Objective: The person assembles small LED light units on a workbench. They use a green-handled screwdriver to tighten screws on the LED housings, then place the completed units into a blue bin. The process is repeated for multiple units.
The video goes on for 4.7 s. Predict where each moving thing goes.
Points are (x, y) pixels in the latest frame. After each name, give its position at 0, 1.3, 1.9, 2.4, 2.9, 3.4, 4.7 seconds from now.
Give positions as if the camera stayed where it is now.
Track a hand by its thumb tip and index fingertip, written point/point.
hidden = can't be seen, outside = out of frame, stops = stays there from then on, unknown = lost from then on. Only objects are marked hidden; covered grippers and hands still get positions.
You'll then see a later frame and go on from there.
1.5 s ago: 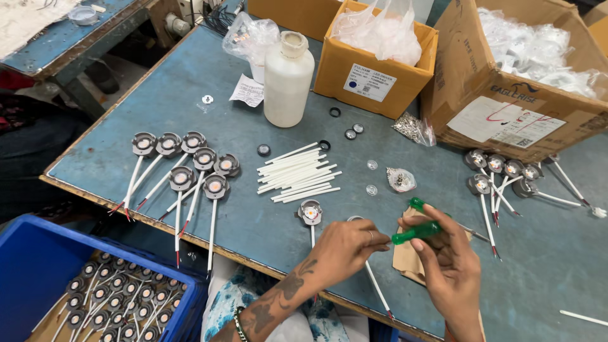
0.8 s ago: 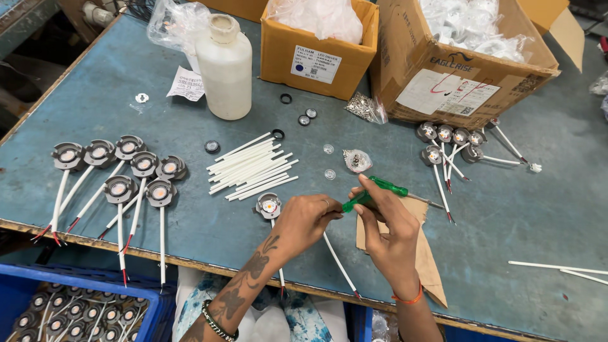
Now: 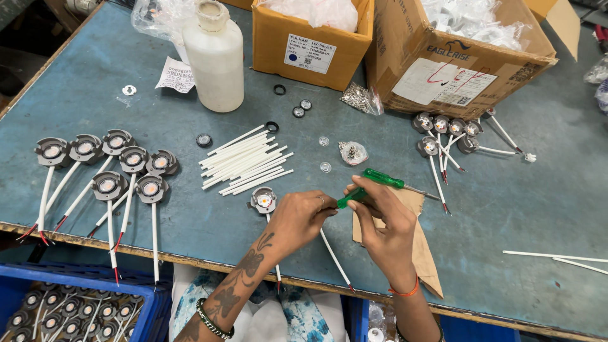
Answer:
green-handled screwdriver: (345, 201) (353, 208) (360, 206) (357, 209) (366, 211) (357, 223) (353, 212)
left hand: (333, 212)/(336, 206) (314, 226)/(315, 191) (320, 225)/(318, 193) stops
right hand: (352, 202)/(355, 177) (363, 215)/(372, 208) (362, 214)/(374, 204) (380, 211)/(358, 198) (368, 207)/(369, 212) (381, 222)/(354, 210) (352, 220)/(364, 210)

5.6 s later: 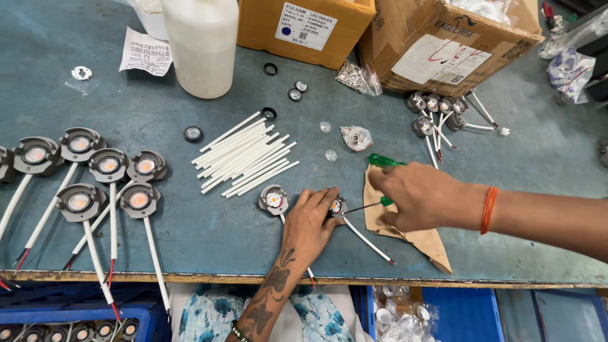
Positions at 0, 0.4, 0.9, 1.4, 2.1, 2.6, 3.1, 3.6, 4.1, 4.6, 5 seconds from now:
green-handled screwdriver: (384, 201) (383, 207) (388, 197) (389, 206) (384, 203) (394, 212) (394, 213) (389, 201) (391, 206) (381, 209) (394, 212)
right hand: (382, 219)/(383, 183) (391, 211)/(404, 197) (399, 211)/(393, 194) (387, 206)/(394, 204) (415, 201)/(391, 186) (394, 224)/(402, 207) (412, 218)/(412, 203) (401, 213)/(395, 197) (391, 204)/(403, 211) (406, 209)/(393, 192) (394, 206)/(402, 218)

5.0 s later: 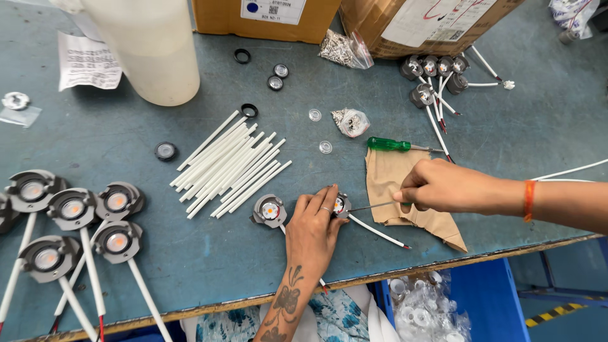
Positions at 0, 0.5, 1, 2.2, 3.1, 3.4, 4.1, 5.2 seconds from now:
green-handled screwdriver: (398, 201) (387, 206) (391, 199) (386, 193) (381, 196) (389, 197) (386, 196) (383, 198)
right hand: (399, 196)/(407, 206) (412, 205)/(408, 191) (392, 201)/(408, 188) (396, 195)/(408, 184) (405, 199)/(383, 184) (403, 203)/(404, 187) (399, 211)/(398, 186) (407, 202)/(395, 182)

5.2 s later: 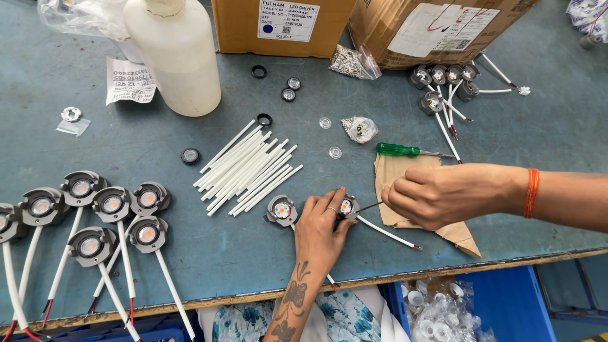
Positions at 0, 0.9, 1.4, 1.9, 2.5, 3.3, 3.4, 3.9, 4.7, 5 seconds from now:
left hand: (351, 223)/(342, 188) (344, 214)/(342, 194) (343, 213)/(342, 194) (345, 214)/(344, 195) (344, 214)/(343, 195) (345, 214)/(345, 194) (346, 214)/(346, 194) (347, 212)/(347, 194) (345, 207)/(346, 191) (352, 214)/(350, 195)
right hand: (412, 204)/(401, 184) (321, 194)/(326, 189) unknown

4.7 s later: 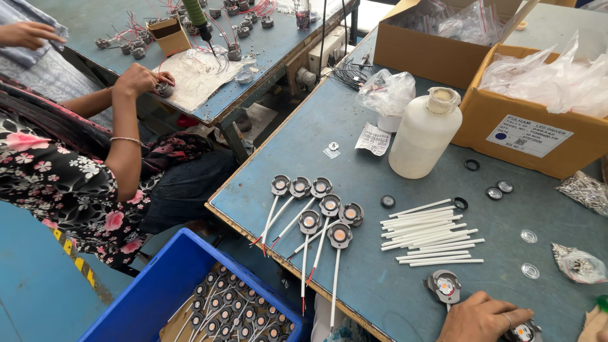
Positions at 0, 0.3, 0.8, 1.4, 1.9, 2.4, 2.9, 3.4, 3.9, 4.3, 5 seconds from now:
grey LED housing with white lead: (523, 332) (528, 329) (535, 340) (537, 338) (538, 338) (536, 340) (538, 334) (540, 340) (538, 333) (541, 339) (534, 332)
left hand: (518, 333)/(528, 316) outside/(533, 323) outside/(536, 320) outside/(540, 317) outside/(539, 315) outside/(537, 315) outside/(538, 312) outside/(539, 316) outside/(537, 312) outside/(539, 315) outside/(535, 310)
right hand: (477, 315)/(500, 314) (479, 309)/(501, 310) outside outside outside outside outside outside outside outside outside

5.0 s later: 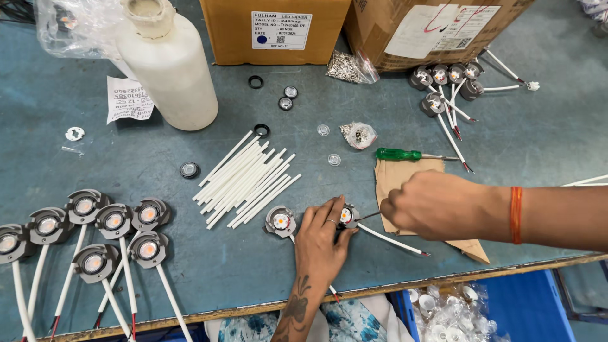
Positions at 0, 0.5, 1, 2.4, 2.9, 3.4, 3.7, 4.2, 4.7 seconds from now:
green-handled screwdriver: (388, 211) (408, 174) (375, 177) hidden hidden (359, 190) (368, 192) (420, 192) (424, 193)
grey LED housing with white lead: (346, 216) (344, 216) (327, 217) hidden (261, 225) (252, 253) (247, 244) stops
grey LED housing with white lead: (280, 220) (280, 220) (288, 217) hidden (234, 224) (222, 248) (221, 230) stops
left hand: (354, 230)/(341, 197) (355, 233)/(340, 201) (337, 236)/(325, 206) (276, 256)/(280, 228) (281, 234)/(276, 211) (284, 265)/(272, 235) (355, 248)/(349, 226) (335, 238)/(336, 226) (334, 234)/(335, 224)
right hand: (415, 218)/(406, 208) (414, 181)/(414, 179) (376, 180)/(366, 182) unknown

